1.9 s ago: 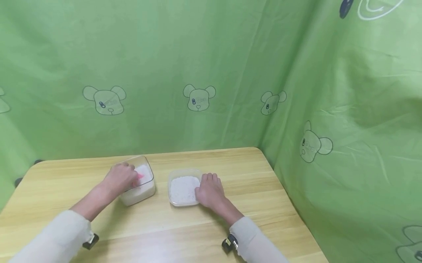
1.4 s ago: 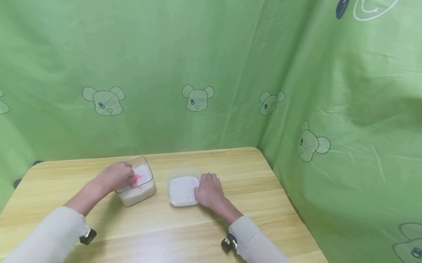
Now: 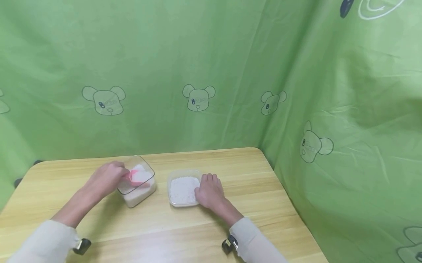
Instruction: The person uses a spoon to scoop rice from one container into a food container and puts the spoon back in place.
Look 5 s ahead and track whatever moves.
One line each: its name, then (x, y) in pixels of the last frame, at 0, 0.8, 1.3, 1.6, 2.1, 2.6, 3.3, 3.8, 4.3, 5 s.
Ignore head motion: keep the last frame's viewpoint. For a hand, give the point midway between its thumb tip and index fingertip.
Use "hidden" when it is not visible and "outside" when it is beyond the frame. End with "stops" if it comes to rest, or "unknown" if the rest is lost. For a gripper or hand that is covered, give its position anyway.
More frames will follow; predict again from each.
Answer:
pink plastic scoop: (135, 178) (135, 176) (134, 175) (134, 174) (134, 174) (134, 172) (134, 170) (141, 167) (153, 166) (164, 169)
left hand: (136, 176) (138, 177) (136, 177) (136, 176) (134, 176) (134, 174) (133, 171) (141, 168) (153, 167) (165, 169)

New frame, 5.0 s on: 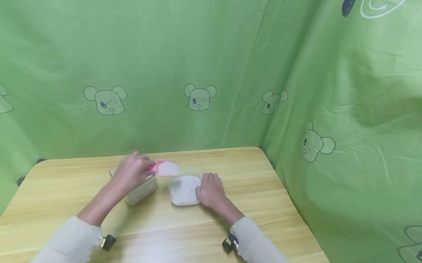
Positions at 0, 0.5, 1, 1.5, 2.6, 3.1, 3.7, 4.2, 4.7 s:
pink plastic scoop: (165, 168) (170, 169) (173, 169) (178, 171) (181, 168) (178, 169) (173, 170) (167, 168) (155, 166)
left hand: (166, 168) (171, 169) (175, 169) (180, 170) (183, 167) (176, 165) (171, 166) (164, 165) (150, 163)

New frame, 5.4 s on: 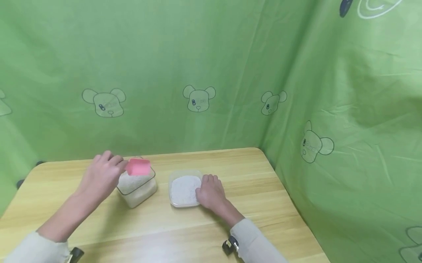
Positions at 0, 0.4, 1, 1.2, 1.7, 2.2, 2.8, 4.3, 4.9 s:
pink plastic scoop: (137, 167) (132, 170) (129, 177) (128, 179) (131, 180) (133, 180) (136, 181) stops
left hand: (132, 164) (129, 167) (128, 171) (128, 173) (129, 173) (132, 174) (137, 177) (147, 181) (144, 182)

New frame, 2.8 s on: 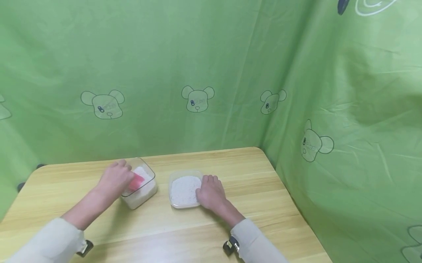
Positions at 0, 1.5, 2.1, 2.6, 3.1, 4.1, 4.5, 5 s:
left hand: (136, 179) (147, 182) (144, 183) (143, 182) (137, 179) (136, 180) (133, 179) (136, 181)

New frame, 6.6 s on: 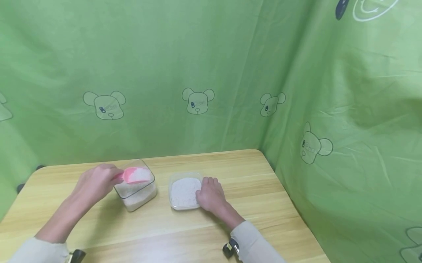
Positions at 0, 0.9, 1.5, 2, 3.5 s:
pink plastic scoop: (134, 175) (152, 172) (159, 174) (163, 176) (179, 189)
left hand: (135, 177) (151, 172) (159, 173) (163, 174) (175, 180)

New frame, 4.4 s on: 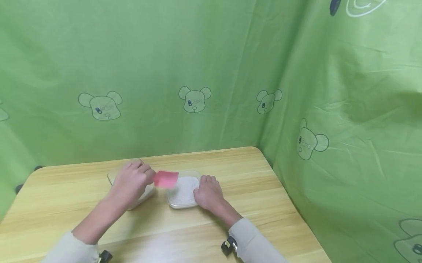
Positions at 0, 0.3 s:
pink plastic scoop: (166, 179) (157, 175)

